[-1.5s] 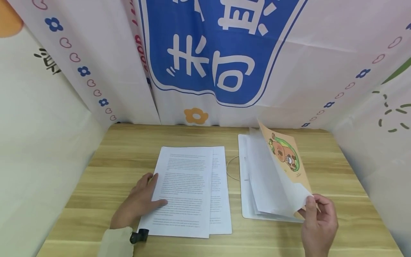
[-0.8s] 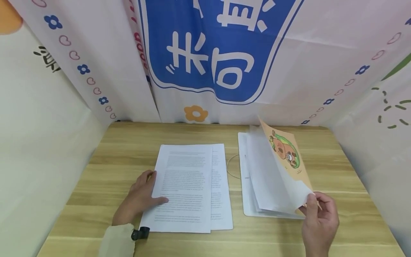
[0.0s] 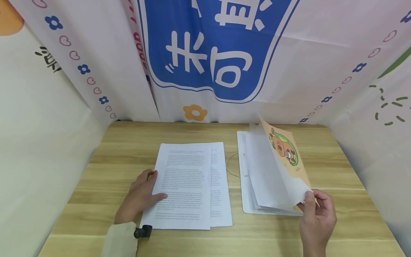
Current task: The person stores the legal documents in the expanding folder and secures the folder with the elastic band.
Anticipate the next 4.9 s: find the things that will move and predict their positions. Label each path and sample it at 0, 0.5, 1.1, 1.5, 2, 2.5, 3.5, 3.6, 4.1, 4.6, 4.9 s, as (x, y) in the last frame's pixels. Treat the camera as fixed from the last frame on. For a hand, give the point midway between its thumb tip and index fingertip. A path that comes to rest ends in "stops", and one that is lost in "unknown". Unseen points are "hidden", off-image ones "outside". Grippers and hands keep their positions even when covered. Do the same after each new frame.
printed white document: (182, 184) (181, 184) (183, 184) (182, 184) (180, 183) (181, 181) (205, 165) (210, 165) (222, 167) (228, 165) (231, 158)

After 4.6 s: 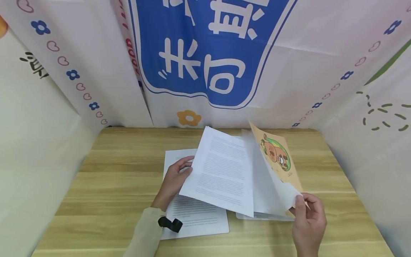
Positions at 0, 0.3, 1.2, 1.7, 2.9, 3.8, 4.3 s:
printed white document: (222, 171) (225, 164) (236, 167) (244, 172) (257, 175) stops
left hand: (188, 161) (190, 159) (205, 162) (219, 168) (236, 171) stops

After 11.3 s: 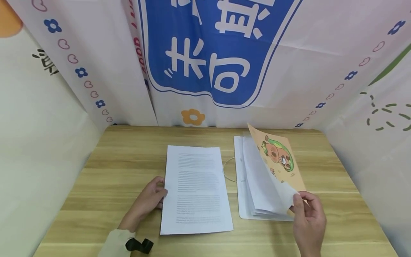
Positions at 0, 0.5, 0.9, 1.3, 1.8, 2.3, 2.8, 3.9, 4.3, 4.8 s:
printed white document: (195, 188) (193, 184) (195, 174) (208, 172) (224, 172) (233, 170) (240, 170) (240, 162) (245, 164) (248, 167)
left hand: (163, 186) (161, 177) (162, 169) (173, 166) (188, 164) (199, 160) (206, 158) (206, 153) (213, 154) (219, 156)

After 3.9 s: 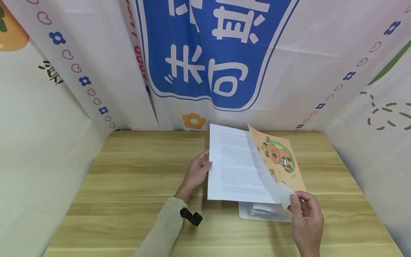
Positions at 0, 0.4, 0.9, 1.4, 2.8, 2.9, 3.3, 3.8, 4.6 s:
printed white document: (240, 164) (245, 166) (249, 169) (249, 171) (257, 175) (257, 175) (261, 178) (266, 182) hidden
left hand: (207, 156) (213, 156) (219, 158) (221, 161) (241, 166) (240, 168) (243, 171) (251, 176) (240, 177)
right hand: (287, 193) (286, 194) (286, 195) (285, 194) (285, 194) (285, 194) (285, 194) (284, 194) (265, 201)

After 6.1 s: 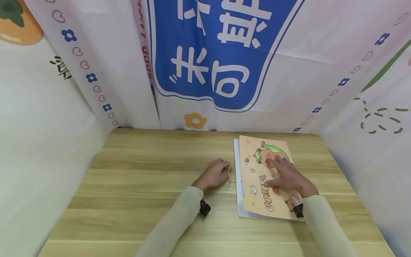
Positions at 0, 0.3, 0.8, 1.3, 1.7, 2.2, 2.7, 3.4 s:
thin elastic band: (229, 171) (239, 170) (249, 169) (252, 170) stops
left hand: (225, 171) (236, 171) (243, 172) (245, 171) stops

